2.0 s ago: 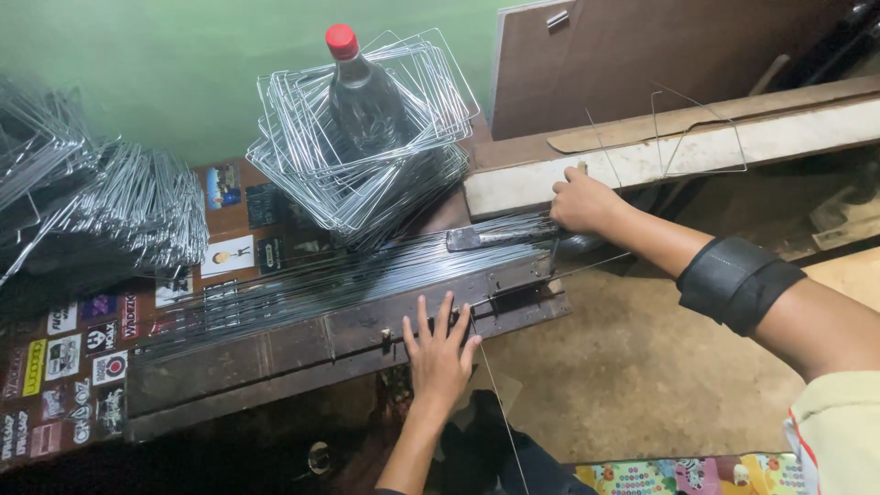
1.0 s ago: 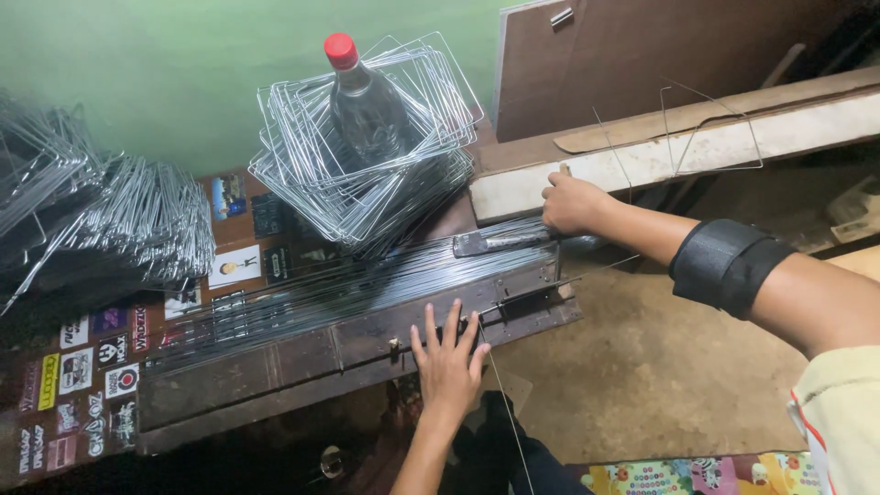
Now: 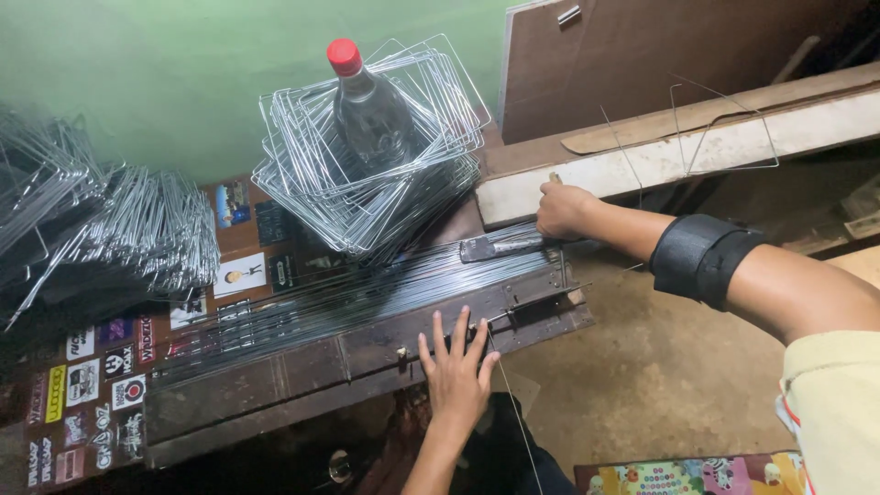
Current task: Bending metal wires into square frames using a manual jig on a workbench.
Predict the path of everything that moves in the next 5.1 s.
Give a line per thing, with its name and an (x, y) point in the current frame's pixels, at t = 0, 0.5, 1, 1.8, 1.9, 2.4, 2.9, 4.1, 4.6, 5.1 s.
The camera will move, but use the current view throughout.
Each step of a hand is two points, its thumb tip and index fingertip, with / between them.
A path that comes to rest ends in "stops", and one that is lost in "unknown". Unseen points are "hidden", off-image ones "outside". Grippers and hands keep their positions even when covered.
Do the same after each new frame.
thin metal wire piece: (498, 359) (497, 357) (497, 362) (495, 365) (494, 364) (493, 365) (493, 367) (493, 371) (492, 365) (493, 379)
metal bending lever tool: (558, 238) (571, 237) (586, 241) (610, 264) (612, 266) (615, 275) (616, 284) (623, 275) (578, 318) (592, 318)
right hand: (557, 230)/(565, 229) (572, 230)/(574, 230) (595, 235)/(595, 231) (622, 272)/(629, 266) (625, 273)/(634, 271) (627, 281)/(635, 281) (630, 290)/(646, 290) (635, 282)/(645, 275) (579, 335)/(576, 336) (578, 348)/(579, 353)

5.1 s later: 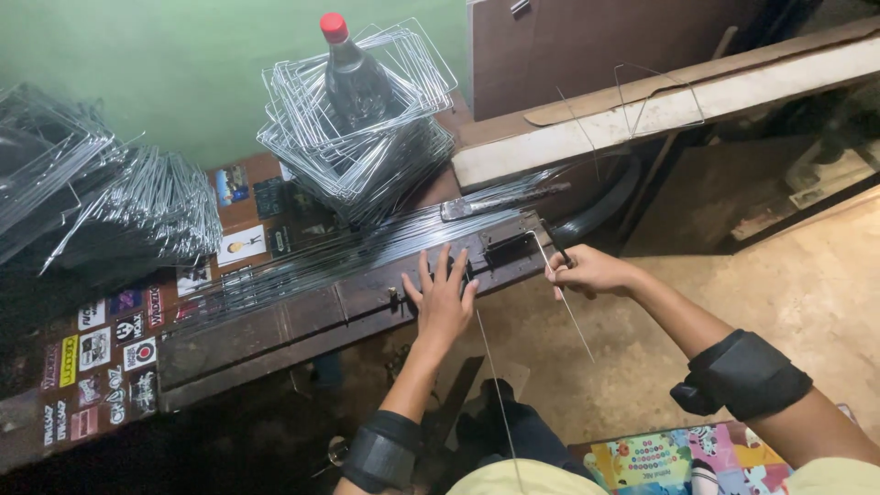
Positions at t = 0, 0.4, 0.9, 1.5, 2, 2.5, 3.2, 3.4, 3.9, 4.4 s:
thin metal wire piece: (477, 311) (488, 291) (421, 314) (441, 323) (442, 329) (453, 327) stops
metal bending lever tool: (561, 250) (545, 267) (526, 253) (540, 241) (546, 238) (550, 232) (545, 230) (545, 232) (564, 205) (583, 204)
left hand: (476, 285)/(464, 253) (462, 275)/(461, 254) (416, 297)/(415, 289) (441, 330)/(430, 292) (447, 338)/(430, 297) (440, 324)/(431, 299) (438, 307)/(433, 285) stops
right hand: (551, 277)/(552, 283) (531, 285)/(524, 284) (529, 263)/(532, 255) (559, 245)/(549, 238) (551, 243)/(545, 231) (546, 239)/(545, 232) (542, 238)/(545, 230) (541, 240)/(545, 232) (581, 215)/(567, 202) (592, 205)/(604, 201)

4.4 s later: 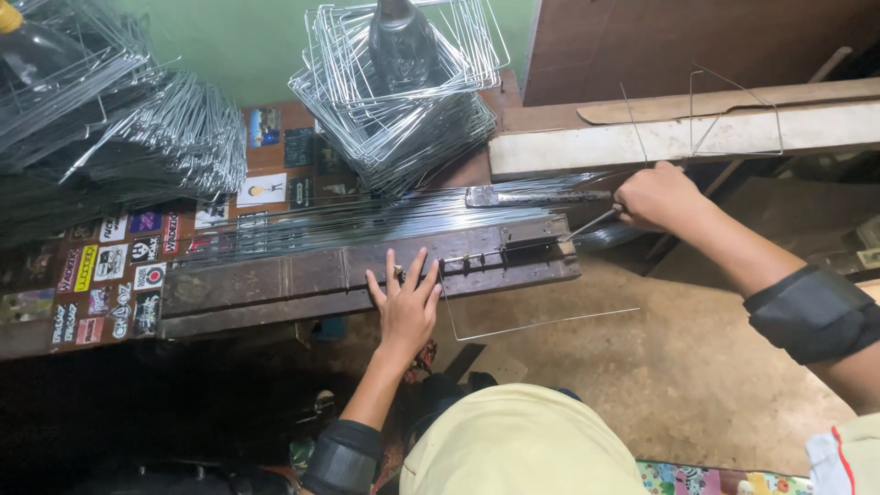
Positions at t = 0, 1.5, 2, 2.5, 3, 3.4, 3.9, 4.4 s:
metal bending lever tool: (613, 212) (581, 191) (559, 185) (568, 191) (577, 195) (581, 197) (582, 195) (587, 200)
left hand: (438, 289)/(437, 266) (441, 290)/(436, 263) (441, 290)/(436, 263) (443, 290)/(436, 262) (442, 291)/(436, 263) (443, 294)/(439, 263) (448, 304)/(440, 262) (449, 303)/(441, 261)
right hand: (622, 215)/(636, 213) (590, 175)/(597, 179) (557, 176)/(563, 176) (590, 189)/(581, 180) (605, 193)/(590, 180) (609, 195)/(598, 188) (609, 191)/(599, 185) (617, 195)/(606, 194)

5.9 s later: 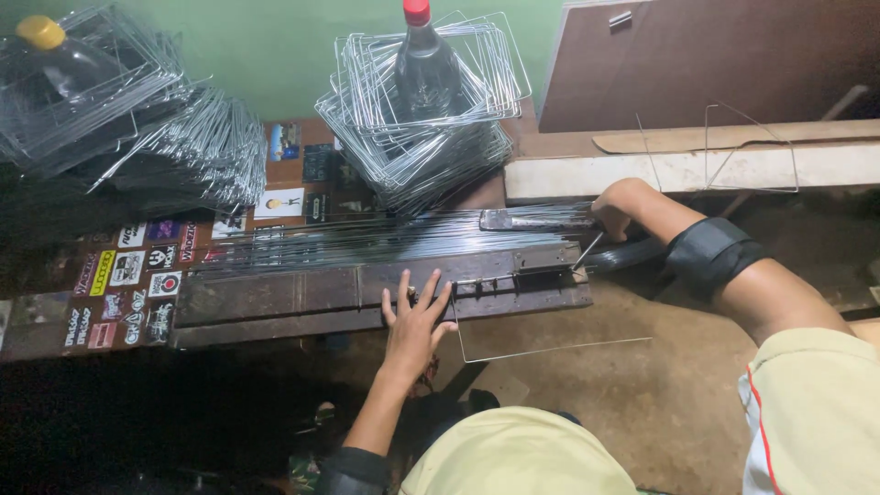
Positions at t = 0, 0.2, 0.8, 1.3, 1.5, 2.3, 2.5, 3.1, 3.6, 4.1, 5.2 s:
metal bending lever tool: (602, 234) (604, 234) (616, 242) (622, 258) (624, 262) (619, 284) (618, 285) (624, 266) (585, 330) (619, 312) (604, 264)
left hand: (457, 330)/(449, 286) (457, 329)/(450, 286) (456, 327)/(451, 284) (455, 325)/(450, 283) (455, 326)/(451, 283) (450, 326)/(449, 285) (450, 327)/(447, 285) (451, 332)/(446, 286) (452, 332)/(448, 287) (455, 323)/(455, 298) (448, 311)/(450, 303)
right hand: (629, 239)/(620, 234) (630, 241)/(622, 236) (639, 258)/(647, 249) (639, 279)/(651, 270) (640, 286)/(654, 278) (626, 307)/(640, 312) (628, 310)/(643, 308) (636, 273)/(644, 273) (588, 353)/(574, 341) (621, 322)/(617, 316) (605, 266)/(611, 262)

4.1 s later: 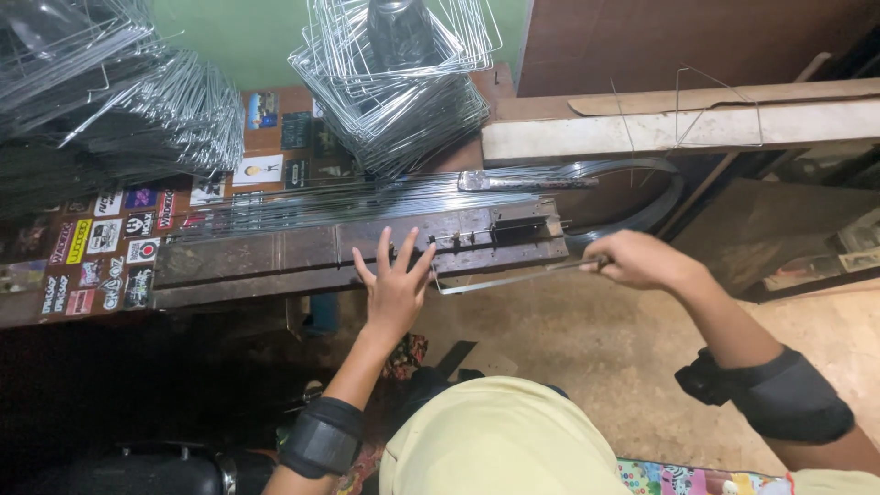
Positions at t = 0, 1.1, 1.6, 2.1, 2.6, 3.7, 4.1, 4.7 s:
metal bending lever tool: (591, 261) (575, 212) (563, 219) (559, 213) (558, 212) (569, 212) stops
right hand: (593, 270)/(590, 266) (576, 213)/(582, 210) (571, 223)/(570, 217) (563, 218)/(568, 213) (552, 220)/(569, 218) (564, 219)/(573, 214) (569, 222)/(568, 214) (574, 225)/(568, 216)

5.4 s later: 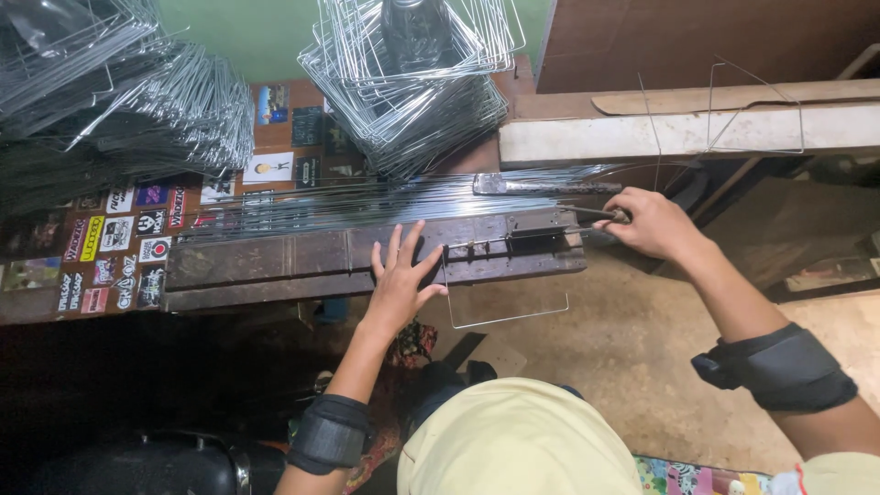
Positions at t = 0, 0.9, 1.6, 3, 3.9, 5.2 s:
metal bending lever tool: (605, 213) (610, 200) (567, 186) (598, 207) (611, 221) (614, 247)
right hand: (599, 225)/(610, 212) (625, 189)/(633, 192) (569, 172)/(579, 175) (618, 204)/(619, 205) (631, 233)/(633, 230) (629, 266)/(643, 272)

